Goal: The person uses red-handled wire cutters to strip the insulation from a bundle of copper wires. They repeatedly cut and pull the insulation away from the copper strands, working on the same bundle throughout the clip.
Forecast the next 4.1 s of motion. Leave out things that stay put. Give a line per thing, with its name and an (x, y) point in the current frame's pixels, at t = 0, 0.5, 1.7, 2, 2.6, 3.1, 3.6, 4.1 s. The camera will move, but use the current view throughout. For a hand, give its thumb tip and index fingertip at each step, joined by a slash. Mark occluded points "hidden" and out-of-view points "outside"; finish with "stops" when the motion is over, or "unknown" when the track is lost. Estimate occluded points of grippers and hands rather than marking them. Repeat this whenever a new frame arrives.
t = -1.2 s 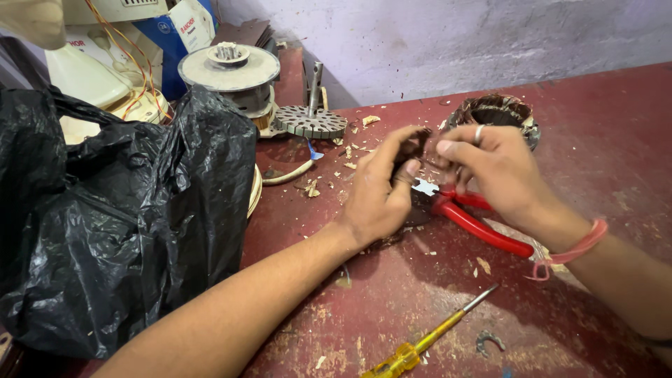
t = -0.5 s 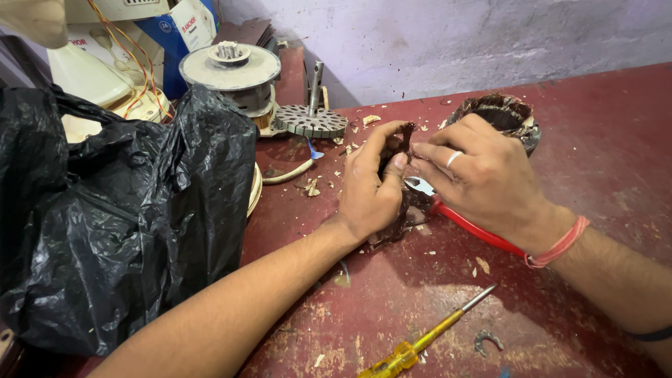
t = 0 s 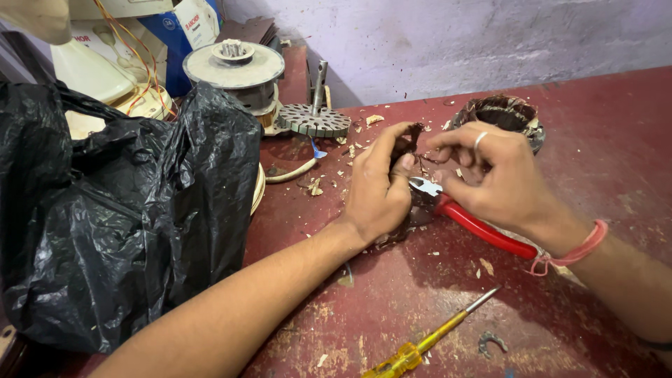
right hand: (442, 172)/(432, 147) (427, 160)/(433, 156) (431, 170)/(430, 175) (424, 167)/(426, 145) (436, 157)/(433, 171) (426, 163)/(434, 138) (429, 165)/(426, 168) (424, 167)/(431, 150)

